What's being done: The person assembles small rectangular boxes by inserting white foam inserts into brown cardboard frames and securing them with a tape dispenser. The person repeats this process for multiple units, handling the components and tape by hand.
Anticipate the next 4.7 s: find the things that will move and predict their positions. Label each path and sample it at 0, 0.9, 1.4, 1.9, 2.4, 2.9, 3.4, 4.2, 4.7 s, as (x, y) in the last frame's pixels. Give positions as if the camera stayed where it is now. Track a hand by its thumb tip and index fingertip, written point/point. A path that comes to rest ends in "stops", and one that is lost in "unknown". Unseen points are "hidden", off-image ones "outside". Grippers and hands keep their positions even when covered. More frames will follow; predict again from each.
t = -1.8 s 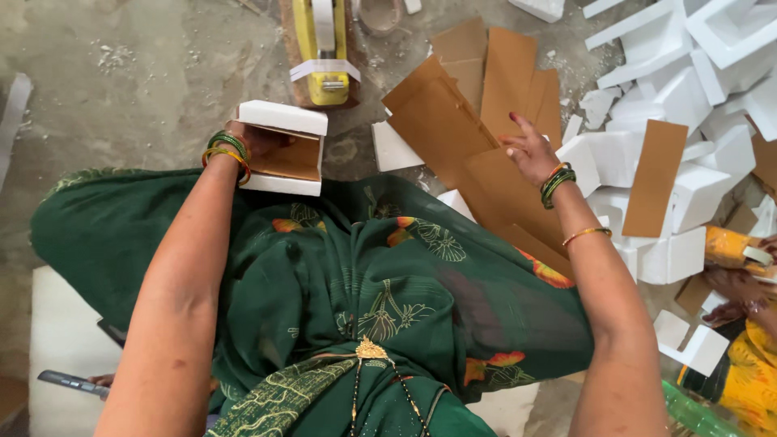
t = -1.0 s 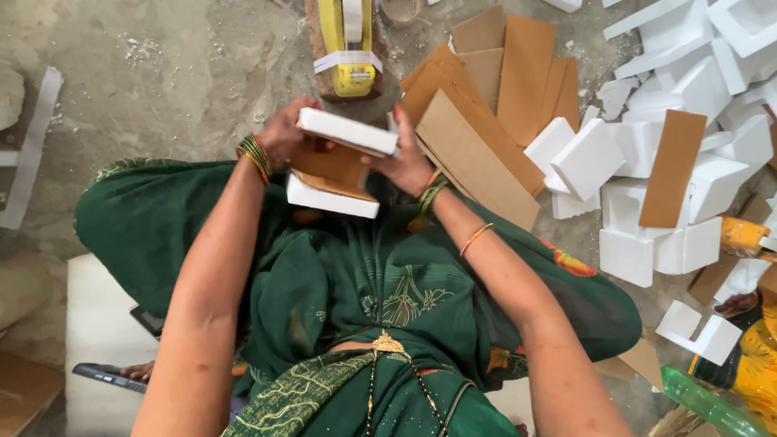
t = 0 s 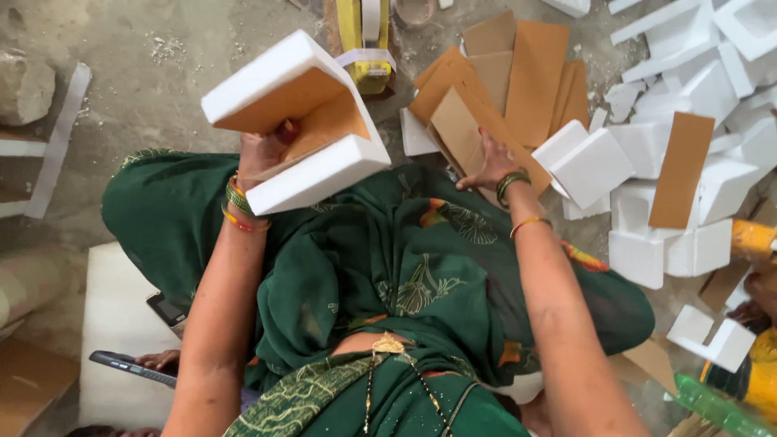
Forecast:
cardboard-lined white foam U insert: (301, 124) (309, 117) (307, 117) (308, 122) (308, 117) (310, 121) (306, 124) (357, 121) (397, 141)
brown cardboard strip: (464, 85) (464, 85) (464, 85) (464, 85) (464, 85) (511, 96) (435, 130) (412, 137) (424, 134)
long cardboard strip with tan back: (471, 143) (499, 148) (456, 175) (451, 177) (477, 155) (480, 104) stops
left hand: (295, 131)/(288, 120) (301, 127)/(296, 117) (301, 124)/(296, 115) (301, 122)/(297, 114) (301, 119)/(298, 113) (298, 121)/(297, 114) (315, 136)/(315, 123) (361, 107)/(359, 73) (381, 83)/(373, 30)
right hand: (461, 190)/(485, 128) (502, 146)/(507, 141) (436, 175)/(437, 163) (434, 194)/(444, 149) (461, 141)/(469, 129) (540, 85)/(562, 66) (458, 105)/(462, 84) (437, 101)/(433, 80) (432, 108)/(474, 26)

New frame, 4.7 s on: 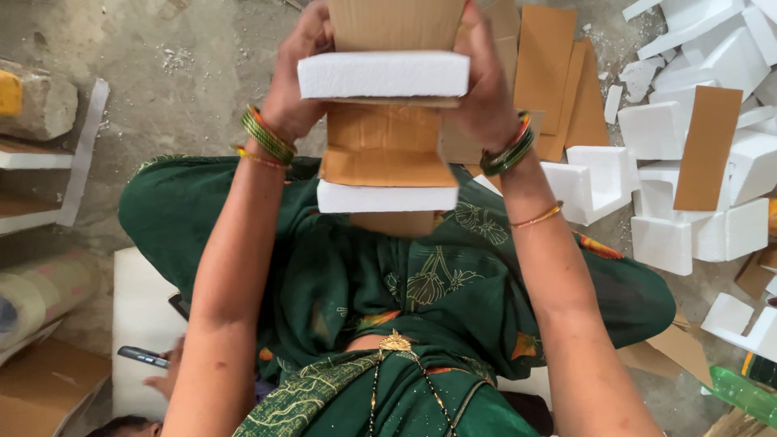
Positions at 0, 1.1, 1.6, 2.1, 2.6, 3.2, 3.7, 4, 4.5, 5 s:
cardboard-lined white foam U insert: (385, 134) (302, 104) (356, 178) (359, 149) (359, 147) (367, 143) (356, 136) (362, 138) (361, 145) (357, 144)
brown cardboard strip: (393, 121) (353, 203) (357, 199) (354, 161) (350, 186) (355, 184) (355, 180) (356, 183) (355, 191) (352, 190)
left hand: (365, 76)/(352, 23) (280, 108)/(299, 92) (332, 175)/(333, 162) (351, 137)/(336, 109) (355, 115)/(349, 104) (337, 89)/(341, 89) (319, 90)/(326, 94) (351, 118)/(356, 93) (355, 121)/(358, 107) (369, 132)/(358, 99)
right hand: (416, 96)/(452, 8) (393, 173)/(417, 102) (371, 217)/(385, 186) (367, 187)/(377, 170) (398, 155)/(408, 116) (394, 100)/(381, 99) (364, 108)/(372, 90) (363, 112)/(369, 93) (358, 79)/(364, 73) (370, 133)/(371, 130)

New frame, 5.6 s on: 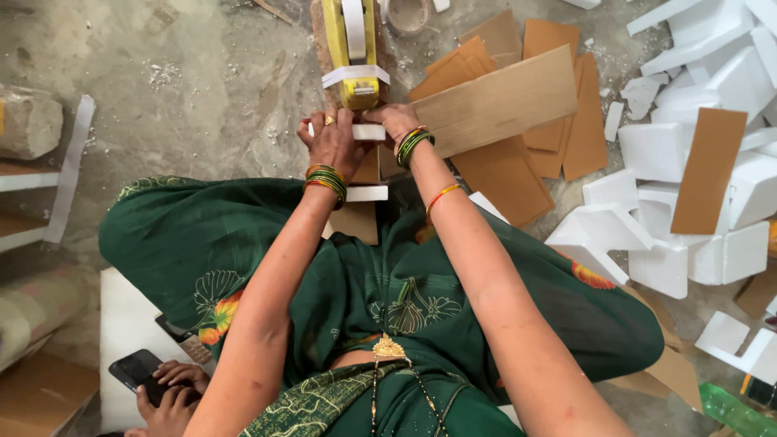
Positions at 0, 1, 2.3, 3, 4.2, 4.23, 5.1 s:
cardboard-lined white foam U insert: (357, 161) (368, 157) (372, 160) (374, 165) (378, 175) (379, 171) (398, 195)
brown cardboard strip: (352, 209) (351, 207) (355, 209) (357, 210) (355, 209) (353, 205) (398, 197)
left hand: (363, 146)/(350, 116) (340, 141)/(340, 111) (348, 138)/(350, 117) (358, 144)/(353, 119) (356, 154)/(338, 136) (357, 154)/(342, 144) (381, 203)/(350, 115)
right hand: (365, 112)/(367, 114) (406, 143)/(399, 118) (351, 148)/(355, 142) (358, 97)/(359, 95) (373, 151)/(382, 122) (383, 148)/(394, 120) (423, 164)/(419, 142)

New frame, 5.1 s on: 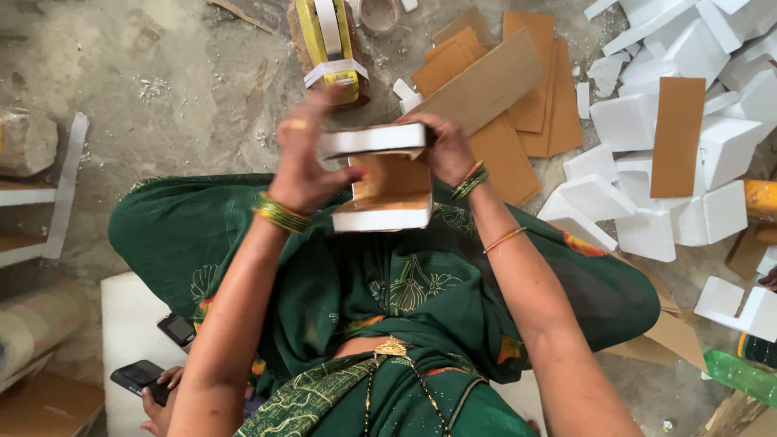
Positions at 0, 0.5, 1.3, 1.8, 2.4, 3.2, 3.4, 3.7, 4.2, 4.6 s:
cardboard-lined white foam U insert: (382, 177) (356, 173) (342, 155) (347, 156) (354, 163) (350, 165) (349, 164) (349, 167) (366, 164) (361, 160)
brown cardboard strip: (382, 180) (356, 173) (342, 155) (347, 156) (354, 163) (350, 165) (349, 164) (349, 167) (366, 164) (361, 160)
left hand: (365, 178)/(327, 92) (350, 155)/(331, 113) (347, 148)/(320, 99) (342, 150)/(336, 102) (345, 146)/(347, 122) (350, 145)/(334, 122) (352, 146)/(331, 126) (351, 144)/(332, 126) (359, 143)/(355, 121) (335, 143)/(338, 119)
right hand: (404, 147)/(398, 125) (364, 163)/(362, 136) (364, 132)/(358, 112) (364, 136)/(363, 114) (349, 77)/(354, 77) (364, 158)/(376, 142) (360, 123)/(364, 122) (351, 122)/(350, 130) (384, 139)/(374, 106) (383, 145)/(371, 116)

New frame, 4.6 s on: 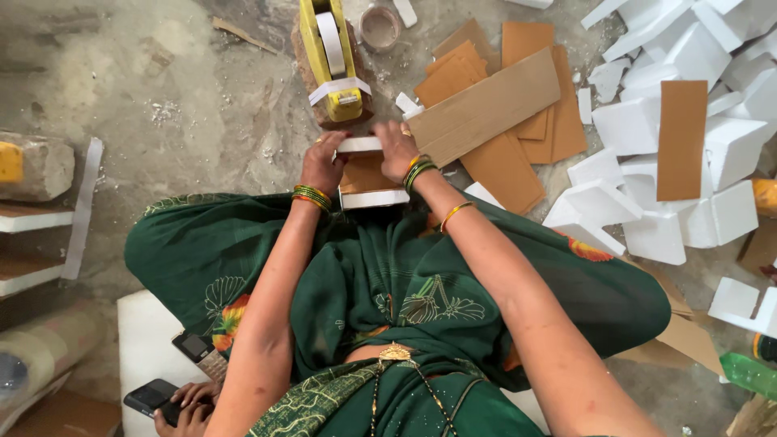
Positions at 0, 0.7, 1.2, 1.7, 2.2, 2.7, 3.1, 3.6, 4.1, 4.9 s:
cardboard-lined white foam U insert: (370, 172) (366, 176) (368, 176) (371, 186) (372, 190) (372, 184) (345, 173) (336, 160) (340, 165) (361, 192)
brown cardboard strip: (370, 172) (366, 176) (368, 176) (371, 186) (372, 190) (372, 184) (345, 176) (336, 163) (343, 170) (359, 196)
left hand: (345, 157)/(347, 134) (341, 158)/(347, 137) (349, 158)/(346, 137) (355, 167)/(348, 144) (357, 169)/(350, 142) (355, 173)/(349, 153) (329, 191)/(318, 177) (323, 192)/(301, 178) (331, 196)/(331, 192) (345, 227)/(310, 206)
right hand: (391, 157)/(377, 131) (356, 177)/(357, 174) (357, 159)/(361, 161) (346, 128)/(348, 135) (357, 151)/(366, 148) (386, 173)/(385, 148) (365, 116)/(342, 91) (340, 203)/(342, 205) (364, 208)/(362, 202) (374, 122)/(368, 135)

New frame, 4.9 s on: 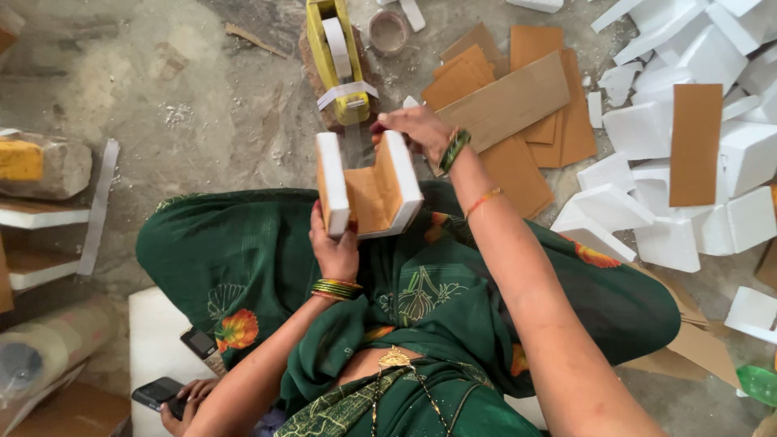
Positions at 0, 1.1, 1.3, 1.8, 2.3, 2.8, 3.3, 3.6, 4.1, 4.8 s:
cardboard-lined white foam U insert: (368, 188) (392, 204) (411, 227) (394, 235) (397, 265) (377, 252) hidden hidden hidden hidden
brown cardboard strip: (365, 192) (370, 207) (398, 239) (399, 237) (400, 267) (377, 252) hidden hidden hidden hidden
long cardboard strip with tan back: (495, 104) (495, 104) (495, 104) (495, 104) (495, 104) (495, 104) (493, 112) (491, 86) (416, 112) (389, 144)
white foam U insert: (636, 130) (636, 130) (636, 130) (636, 130) (636, 130) (636, 130) (636, 130) (636, 130) (636, 130) (663, 117)
left hand: (351, 222)/(317, 200) (362, 228)/(326, 193) (360, 245)/(365, 223) (368, 278)/(390, 283) (369, 289)/(410, 277) (337, 250)/(350, 228) (170, 384)/(168, 369) (356, 181)/(324, 138) (356, 179)/(362, 185) (330, 178)/(343, 183)
right hand: (381, 118)/(375, 131) (381, 110)/(367, 115) (405, 131)/(390, 138) (414, 229)/(393, 184) (405, 256)/(401, 218) (409, 171)/(405, 172) (517, 116)/(530, 130) (536, 78)/(537, 74) (584, 120)/(622, 84) (627, 147)/(670, 119)

